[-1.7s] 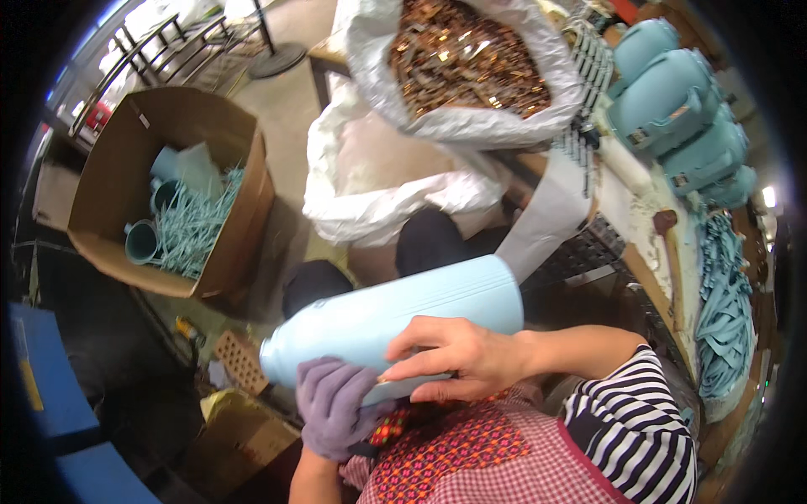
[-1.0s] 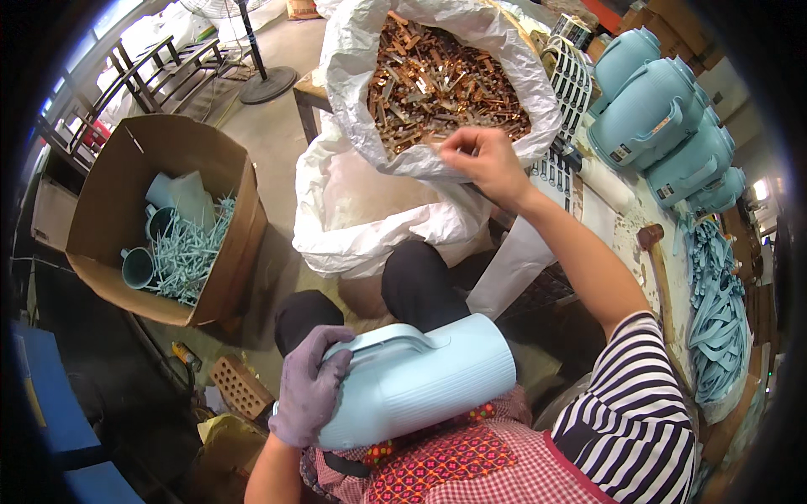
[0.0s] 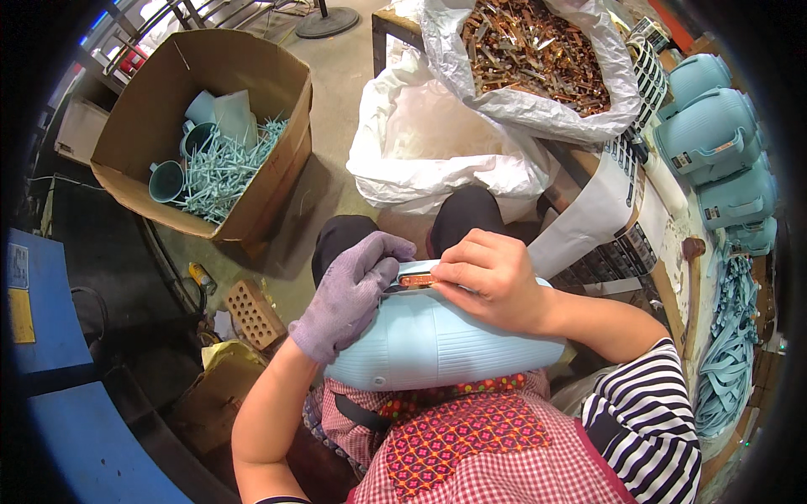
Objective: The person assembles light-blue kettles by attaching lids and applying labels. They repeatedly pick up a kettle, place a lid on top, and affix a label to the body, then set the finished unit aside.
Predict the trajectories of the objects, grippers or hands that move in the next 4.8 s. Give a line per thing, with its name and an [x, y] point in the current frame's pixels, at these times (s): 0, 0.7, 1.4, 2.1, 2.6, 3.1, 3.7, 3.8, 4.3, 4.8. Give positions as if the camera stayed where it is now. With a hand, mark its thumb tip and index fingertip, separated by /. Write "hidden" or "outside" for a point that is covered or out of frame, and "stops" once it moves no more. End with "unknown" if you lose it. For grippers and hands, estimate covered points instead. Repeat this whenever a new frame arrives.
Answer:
light-blue kettle body: [435, 334] [507, 367] [618, 293] [618, 289] [441, 283] [422, 290] [436, 276] [436, 276] [442, 273] [422, 294]
wooden-handled mallet: [694, 283] [694, 283] [688, 264] [665, 226] [693, 281] stops
copper trim strip: [417, 280] [569, 254] [644, 240] [640, 230] hidden hidden hidden hidden hidden hidden
narrow black label: hidden hidden [622, 193] [622, 193] [622, 193] [629, 200] [424, 262] [425, 261] [440, 259] [393, 242]
left hand: [392, 267]/[407, 256] [497, 307]/[491, 243] [574, 190]/[566, 199] [579, 190]/[564, 188] [381, 156]/[368, 168] [413, 163]/[379, 169] [398, 208]/[392, 188] [400, 209]/[393, 188] [432, 259]/[396, 190] [428, 162]/[398, 145]
right hand: [441, 286]/[444, 275] [602, 274]/[595, 278] [685, 263]/[702, 238] [648, 235]/[648, 208] [623, 185]/[625, 175] [631, 193]/[633, 192] [441, 260]/[441, 260] [445, 259]/[443, 259] [451, 258]/[460, 259] [635, 232]/[642, 230]

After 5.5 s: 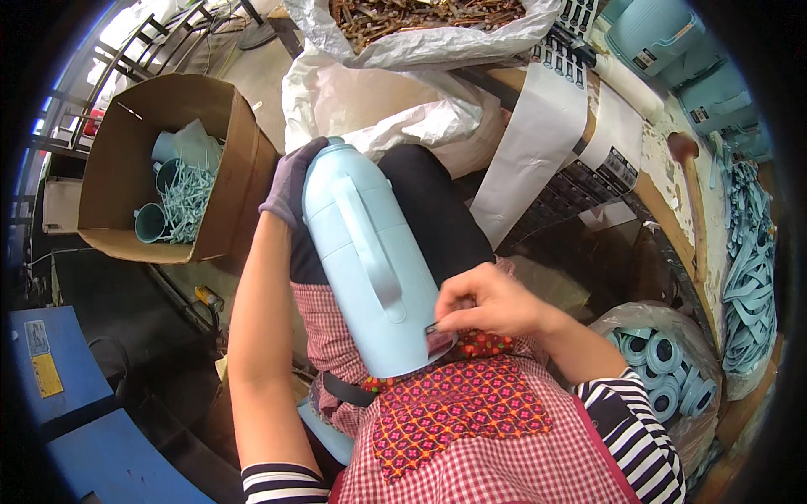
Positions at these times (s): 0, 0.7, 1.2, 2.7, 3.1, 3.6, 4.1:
light-blue kettle body: [369, 262] [367, 265] [285, 234] [368, 234] [380, 223] [406, 315] [383, 246]
copper trim strip: hidden hidden [206, 229] hidden hidden [331, 231] [336, 166]
rectangular black label: [440, 338] [419, 347] [328, 316] hidden hidden hidden hidden
round light-blue kettle cap: hidden hidden hidden [548, 207] [590, 231] [488, 303] hidden
left hand: [319, 143]/[335, 145] [313, 145]/[327, 144] [213, 140]/[230, 126] [210, 296]/[165, 253] [226, 244]/[199, 215] [184, 262]/[155, 248] [330, 341]/[304, 299]
right hand: [440, 329]/[442, 325] [420, 359]/[424, 262] [627, 319]/[619, 320] [564, 219]/[541, 199] [587, 297]/[596, 224] [466, 248]/[459, 262] [709, 176]/[707, 183]

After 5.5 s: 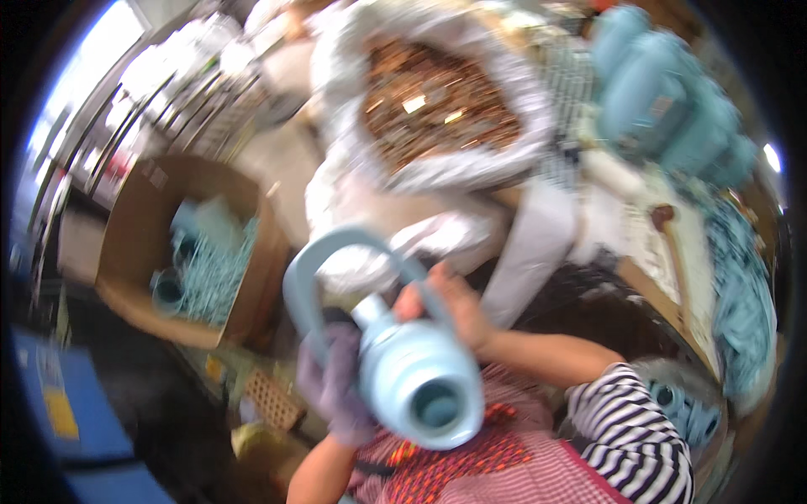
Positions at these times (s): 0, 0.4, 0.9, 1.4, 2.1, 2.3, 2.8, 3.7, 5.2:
light-blue kettle body: [422, 378] [376, 292] hidden hidden hidden hidden hidden hidden hidden
light-blue kettle body: hidden hidden [335, 498] [342, 503] [368, 384] [374, 380] [342, 422] [129, 300] outside
light-blue strap handle: [347, 239] [102, 345] hidden hidden hidden hidden hidden hidden hidden
left hand: [347, 337]/[348, 330] [287, 222]/[283, 194] [233, 440]/[232, 436] [324, 487]/[324, 494] [354, 403]/[302, 376] [380, 394]/[316, 365] [220, 391]/[230, 371] [104, 347]/[92, 344] outside/[345, 470]
right hand: [440, 266]/[412, 319] [457, 279]/[453, 259] unknown

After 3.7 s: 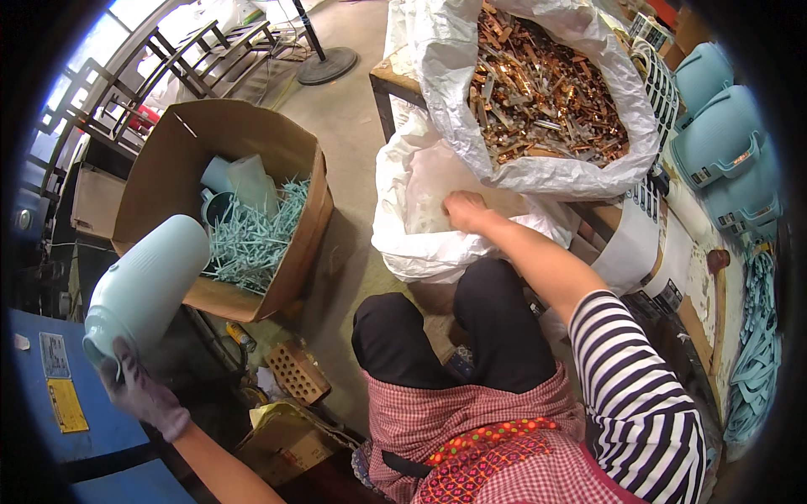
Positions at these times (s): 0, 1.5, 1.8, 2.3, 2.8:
light-blue kettle body: [145, 290] hidden [477, 436] [501, 401] [474, 406]
copper trim strip: hidden hidden hidden [550, 105] [452, 438]
left hand: [116, 342]/[101, 334] outside [415, 453]/[392, 399] [484, 438]/[476, 395] [461, 449]/[431, 421]
right hand: [451, 215]/[448, 210] [679, 393]/[668, 411] [542, 121]/[544, 112] [556, 119]/[556, 116] [481, 443]/[465, 439]

